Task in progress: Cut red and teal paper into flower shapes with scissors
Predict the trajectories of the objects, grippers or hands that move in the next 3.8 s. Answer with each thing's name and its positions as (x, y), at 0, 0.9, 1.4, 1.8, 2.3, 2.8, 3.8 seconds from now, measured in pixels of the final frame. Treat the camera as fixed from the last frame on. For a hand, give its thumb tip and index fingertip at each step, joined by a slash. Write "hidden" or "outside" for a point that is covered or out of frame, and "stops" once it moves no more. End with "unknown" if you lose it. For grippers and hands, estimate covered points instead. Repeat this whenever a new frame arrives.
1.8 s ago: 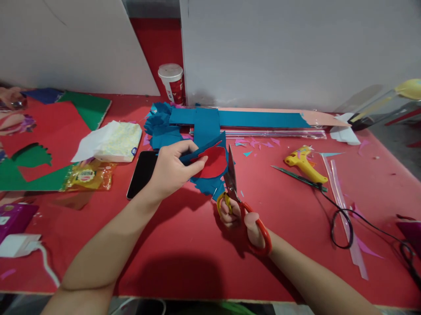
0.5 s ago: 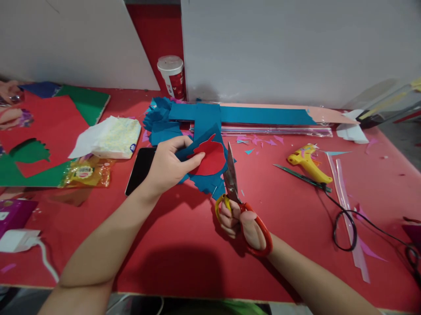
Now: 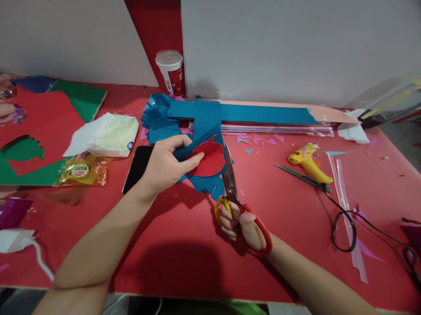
teal paper with red flower template: (208, 158) (206, 161) (206, 160) (208, 163) (209, 165) (212, 167) (214, 169)
left hand: (202, 154)/(190, 160) (201, 154)/(190, 161) (198, 154)/(191, 158) (200, 156)/(190, 162) (202, 159)/(193, 165) (203, 161)/(196, 167) (206, 163)/(199, 168)
right hand: (251, 213)/(230, 220) (249, 213)/(224, 222) (257, 216)/(210, 219) (260, 217)/(209, 217) (260, 217)/(209, 214) (266, 211)/(215, 221) (266, 208)/(231, 223)

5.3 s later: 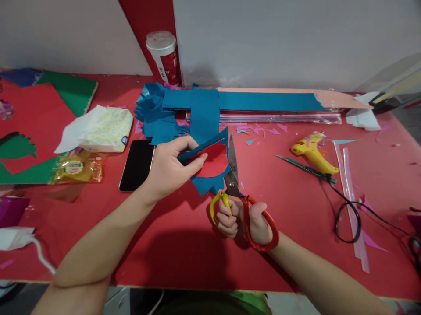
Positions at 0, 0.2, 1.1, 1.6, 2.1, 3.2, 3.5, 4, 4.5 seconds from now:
scissors with red and yellow handles: (238, 197) (239, 197) (239, 195) (239, 196) (237, 196) (237, 196) (236, 196) (235, 195) (233, 190)
teal paper with red flower template: (213, 161) (213, 160) (213, 159) (213, 158) (212, 159) (212, 160) (211, 160) (210, 160) (200, 153)
left hand: (204, 154)/(194, 161) (204, 154)/(194, 162) (205, 154)/(196, 161) (208, 155)/(203, 154) (209, 156)/(205, 145) (206, 155)/(194, 163) (204, 155)/(193, 164) (204, 154)/(193, 162) (198, 149)/(194, 142)
right hand: (267, 201)/(231, 217) (266, 200)/(231, 216) (259, 198)/(232, 215) (256, 198)/(232, 214) (255, 200)/(232, 215) (251, 203)/(230, 215) (249, 202)/(229, 215) (247, 201)/(229, 217) (228, 203)/(219, 209)

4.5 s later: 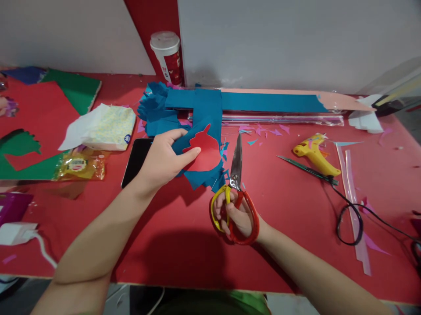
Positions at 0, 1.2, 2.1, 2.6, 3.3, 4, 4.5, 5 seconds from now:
scissors with red and yellow handles: (235, 190) (232, 196) (233, 196) (237, 195) stops
teal paper with red flower template: (203, 152) (204, 165) (206, 167) (211, 167) (215, 168) (217, 168) (215, 167) (214, 168)
left hand: (201, 148)/(197, 141) (200, 159)/(194, 144) (203, 162)/(214, 158) (210, 161)/(218, 156) (213, 163)/(221, 157) stops
right hand: (230, 202)/(220, 209) (257, 208)/(217, 217) (253, 207)/(222, 218) (256, 208)/(226, 215) (257, 207)/(227, 215) (257, 209)/(229, 215) (254, 211)/(228, 216) (252, 211)/(228, 216)

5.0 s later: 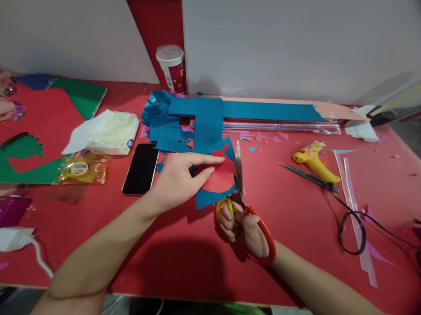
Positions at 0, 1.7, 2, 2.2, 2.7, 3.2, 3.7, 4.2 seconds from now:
scissors with red and yellow handles: (241, 203) hidden (235, 203) (230, 202) (224, 204) (224, 205) (224, 208) (227, 207)
teal paper with red flower template: (216, 173) (208, 173) (198, 171) (191, 170) (187, 167) (185, 164) (183, 173) (188, 185)
left hand: (215, 167)/(224, 160) (208, 166)/(220, 152) (197, 162)/(212, 151) (191, 162)/(207, 151) (187, 159)/(202, 147) (186, 158)/(201, 145) (184, 166)/(201, 154) (187, 177)/(209, 169)

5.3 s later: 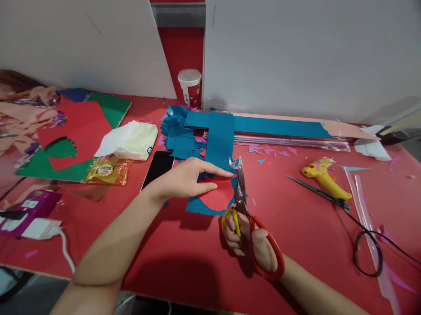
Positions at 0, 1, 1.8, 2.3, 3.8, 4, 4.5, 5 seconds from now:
scissors with red and yellow handles: (244, 213) (244, 211) (245, 210) (246, 210) (244, 204) (247, 203) (261, 202) (265, 202)
teal paper with red flower template: (214, 192) (216, 191) (217, 190) (218, 190) (207, 188) (209, 191) (224, 215) (227, 213)
left hand: (214, 186)/(234, 177) (215, 186)/(234, 175) (215, 185)/(235, 174) (215, 184)/(236, 174) (206, 183)/(228, 175) (208, 185)/(229, 176) (224, 209)/(245, 186) (225, 208)/(240, 195)
right hand: (270, 229)/(234, 232) (266, 228)/(238, 234) (266, 228)/(239, 234) (266, 227)/(241, 234) (258, 204)/(239, 230) (249, 205)/(235, 223) (234, 212)/(238, 220) (235, 209)/(241, 217)

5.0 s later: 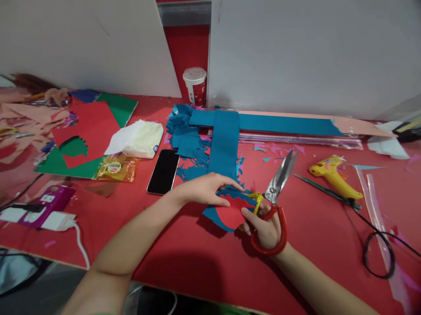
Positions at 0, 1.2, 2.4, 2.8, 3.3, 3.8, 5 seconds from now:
scissors with red and yellow handles: (271, 201) (251, 205) (257, 214) stops
teal paper with red flower template: (232, 211) (219, 162) (235, 177) stops
left hand: (230, 207)/(245, 194) (224, 161)/(217, 157) (240, 176)/(235, 168) (240, 176)/(233, 173) (238, 176)/(229, 177) (240, 178)/(236, 172) (240, 178)/(235, 172)
right hand: (240, 207)/(246, 215) (258, 217)/(235, 220) (273, 226)/(244, 231) (274, 226)/(246, 231) (274, 224)/(246, 229) (278, 224)/(249, 231) (276, 221)/(249, 230)

